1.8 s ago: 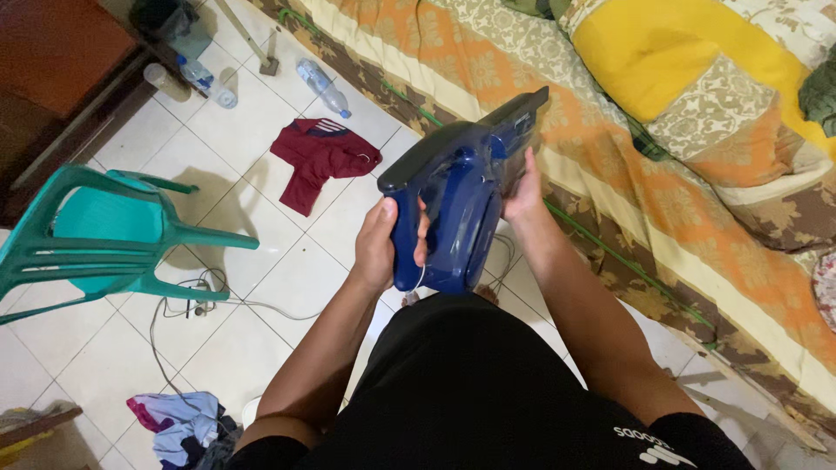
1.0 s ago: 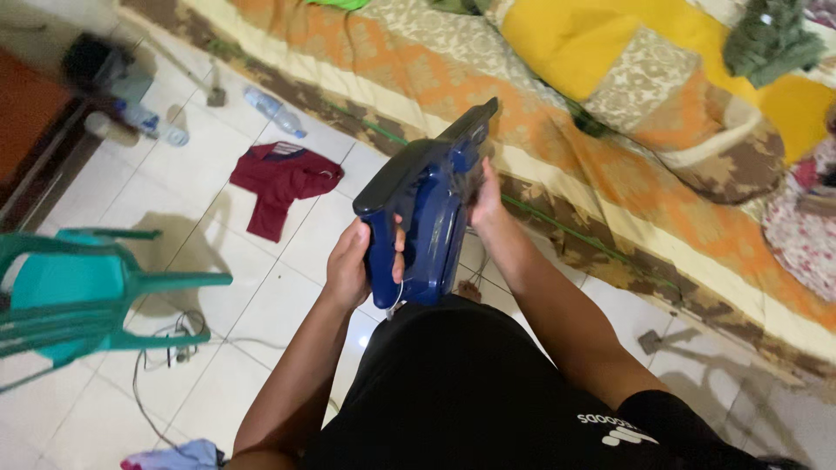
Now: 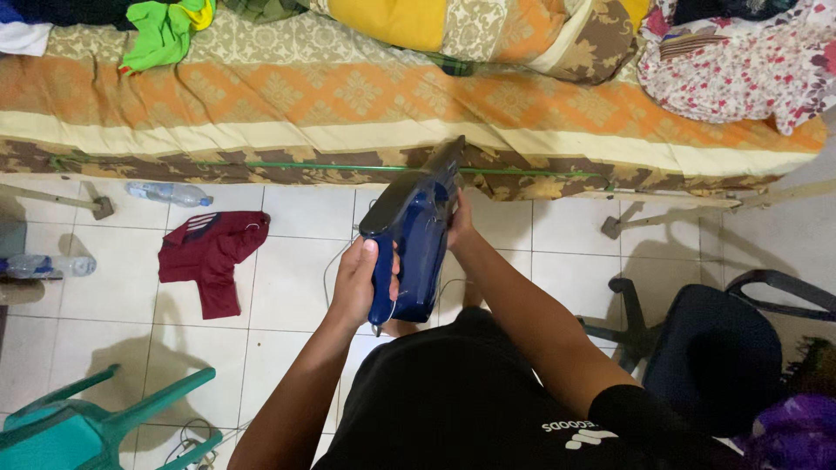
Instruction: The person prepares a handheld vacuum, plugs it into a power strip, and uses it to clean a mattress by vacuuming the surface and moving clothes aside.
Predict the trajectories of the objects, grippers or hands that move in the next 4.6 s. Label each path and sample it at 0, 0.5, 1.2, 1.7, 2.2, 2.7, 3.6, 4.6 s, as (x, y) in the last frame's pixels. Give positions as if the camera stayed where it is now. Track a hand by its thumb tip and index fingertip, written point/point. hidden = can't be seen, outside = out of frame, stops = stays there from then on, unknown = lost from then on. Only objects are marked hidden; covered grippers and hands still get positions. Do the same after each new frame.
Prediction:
blue handheld vacuum: (415, 228) (436, 194) (402, 215) (410, 174) (416, 177) (423, 195) outside outside
left hand: (367, 237)/(393, 249) (407, 202)/(424, 210) (361, 228)/(380, 234) (406, 178)/(412, 187) (419, 191)/(431, 194) (417, 201)/(426, 200) (261, 48)/(291, 62) (377, 30)/(377, 38)
right hand: (458, 186)/(421, 192) (457, 150)/(431, 157) (440, 169)/(403, 176) (442, 121)/(410, 131) (444, 126)/(415, 139) (444, 146)/(417, 161) outside outside

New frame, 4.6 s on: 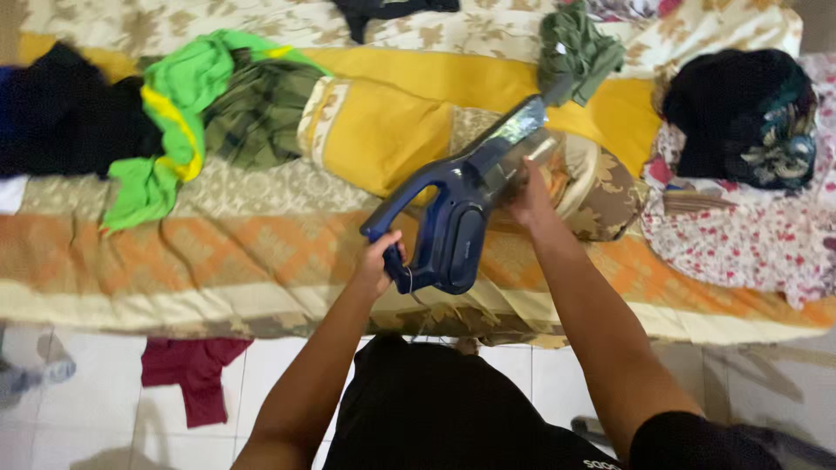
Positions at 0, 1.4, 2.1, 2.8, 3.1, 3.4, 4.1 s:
blue handheld vacuum: (464, 193) (599, 261) (570, 274) (570, 274) (570, 274) (570, 274) (591, 250)
yellow patterned bolster pillow: (464, 137) (464, 137) (487, 167) (434, 22) (421, 22) (505, 10) (505, 10)
green plaid shirt: (261, 115) (261, 115) (261, 115) (261, 115) (261, 115) (260, 152) (340, 92)
left hand: (397, 231)/(396, 234) (513, 269)/(510, 277) (425, 170)/(376, 178) (355, 22)/(329, 21) (351, 81)/(314, 80) (377, 209)/(372, 192) (532, 226)/(524, 211)
right hand: (526, 155)/(507, 166) (644, 245)/(624, 244) (553, 221)/(579, 179) (574, 43)/(580, 48) (519, 71)/(531, 64) (479, 200)/(485, 188) (638, 189)/(662, 184)

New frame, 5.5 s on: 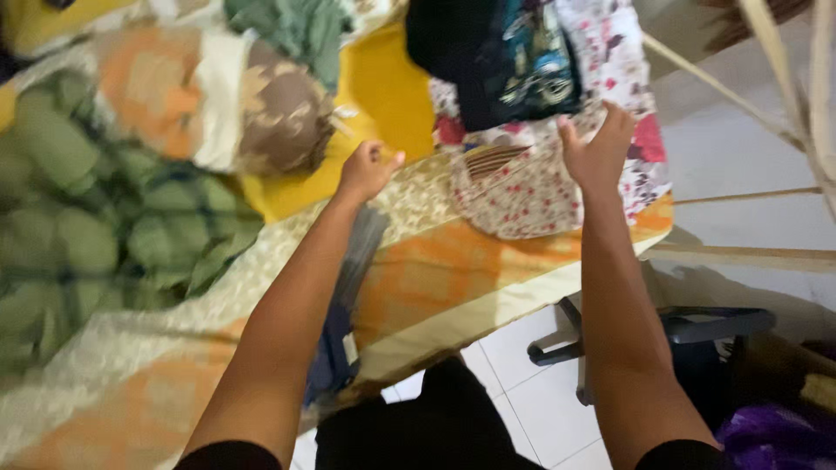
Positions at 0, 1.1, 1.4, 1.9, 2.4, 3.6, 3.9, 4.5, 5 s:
green plaid shirt: (98, 222) (98, 222) (98, 222) (98, 222) (98, 222) (98, 222) (123, 304) (125, 290) outside
pink floral pillow: (542, 150) (457, 145) (194, 52) outside outside outside (60, 145) stops
black graphic T-shirt: (494, 59) (310, 32) outside outside outside outside outside outside hidden
left hand: (399, 165)/(376, 145) (351, 107)/(334, 86) (28, 51)/(16, 41) outside/(20, 129) outside outside (54, 299)/(12, 307) (57, 349)/outside (105, 284)/(35, 268)
right hand: (559, 127)/(602, 106) (473, 62)/(492, 24) outside (23, 69)/(11, 15) (49, 94)/(34, 27) (57, 18)/outside (157, 207)/(155, 196) (71, 306)/(51, 305) (93, 219)/(86, 200)

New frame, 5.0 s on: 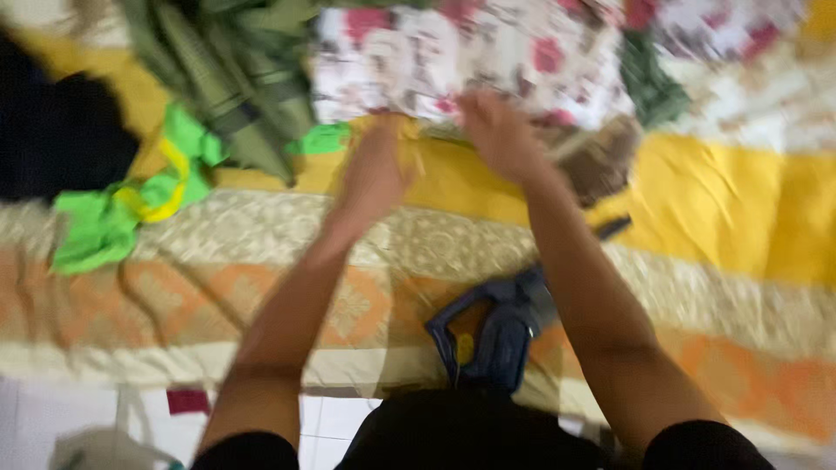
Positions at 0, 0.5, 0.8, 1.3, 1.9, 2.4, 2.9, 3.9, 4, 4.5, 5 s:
blue handheld vacuum: (512, 311) (511, 281) (559, 282) (558, 300) (641, 297) (593, 263) (701, 319) (665, 282) (645, 267) (643, 287) (655, 454)
yellow and orange patterned bed sheet: (405, 248) (405, 248) (405, 248) (405, 248) (586, 268) (615, 289) (660, 324) (584, 262) (570, 256) (531, 247) (447, 258)
left hand: (402, 167)/(383, 124) (472, 284)/(466, 264) (523, 282)/(517, 263) (540, 284)/(532, 269) (604, 291)/(598, 282) (557, 282)/(547, 270) (810, 454)/outside (601, 301)/(590, 272) (579, 291)/(563, 272) (570, 309)/(570, 294) (572, 447)/(577, 390)
right hand: (466, 120)/(467, 104) (524, 279)/(574, 279) (571, 299)/(618, 303) (748, 394)/(777, 410) (812, 435)/(812, 435) (772, 440)/(771, 442) (827, 466)/(833, 462) (715, 416)/(717, 403) (747, 422)/(743, 413) (722, 428)/(725, 416) (624, 341)/(634, 338)

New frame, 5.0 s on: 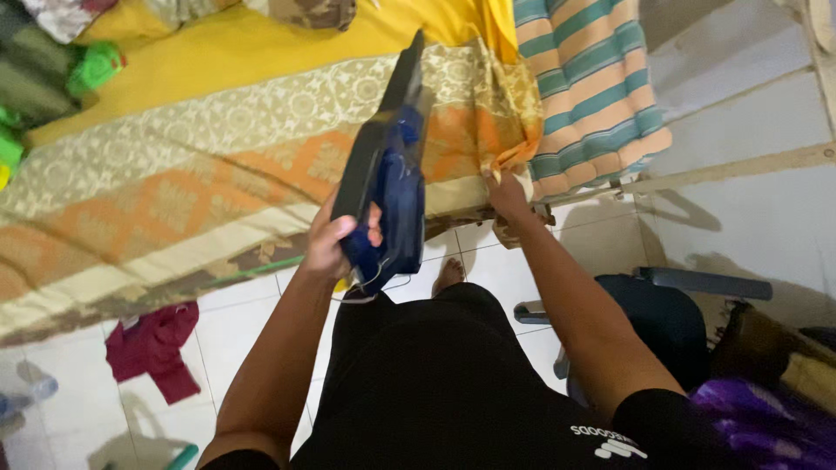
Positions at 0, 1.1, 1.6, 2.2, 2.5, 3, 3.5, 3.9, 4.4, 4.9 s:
blue handheld vacuum: (388, 176) (644, 118) (641, 99) (641, 90) (641, 99) (596, 120) (612, 125) stops
yellow and orange patterned bed sheet: (287, 144) (425, 102) (425, 102) (399, 110) (390, 129) (337, 145) (339, 157) (339, 156) (321, 133) (310, 108)
left hand: (355, 217)/(368, 181) (588, 211)/(593, 202) (589, 189)/(585, 193) (531, 167)/(523, 161) (485, 132)/(482, 130) (386, 105)/(390, 112) (464, 186)/(456, 172) (522, 249)/(500, 222) (448, 138)/(423, 111) (388, 131)/(368, 122)
right hand: (487, 176)/(500, 173) (653, 163)/(663, 127) (602, 184)/(618, 150) (603, 171)/(622, 135) (597, 172)/(614, 144) (563, 197)/(553, 171) (505, 214)/(509, 199) (529, 195)/(517, 194) (418, 63)/(407, 61) (406, 201)/(413, 183)

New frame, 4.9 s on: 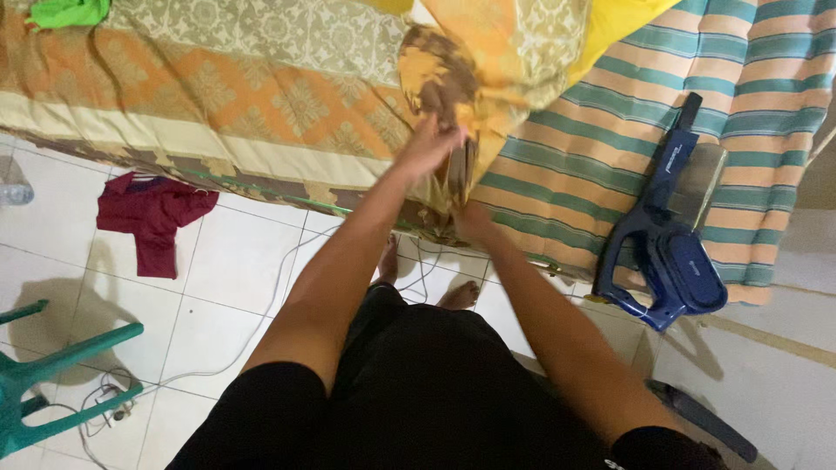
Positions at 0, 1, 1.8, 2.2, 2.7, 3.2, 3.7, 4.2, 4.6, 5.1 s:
blue handheld vacuum: (664, 222) (664, 222) (664, 222) (664, 222) (664, 222) (664, 222) (664, 222) (664, 222) (664, 222) (694, 278)
yellow and orange patterned bed sheet: (392, 85) (249, 75) (390, 128) (392, 122) (400, 67) (348, 83) (354, 81) (306, 40) (356, 17) (356, 17)
left hand: (455, 140)/(438, 121) (295, 53)/(256, 42) (371, 232)/(372, 230) (357, 214)/(364, 222) (332, 119)/(329, 128) (246, 70)/(226, 51) (361, 91)/(370, 88) outside (423, 101)/(426, 81) (549, 290)/(552, 282)
right hand: (438, 211)/(451, 196) outside (398, 252)/(387, 219) (378, 221)/(374, 217) (367, 125)/(361, 107) (491, 202)/(498, 193) (437, 89)/(429, 97) outside (520, 225)/(532, 214) (596, 317)/(625, 313)

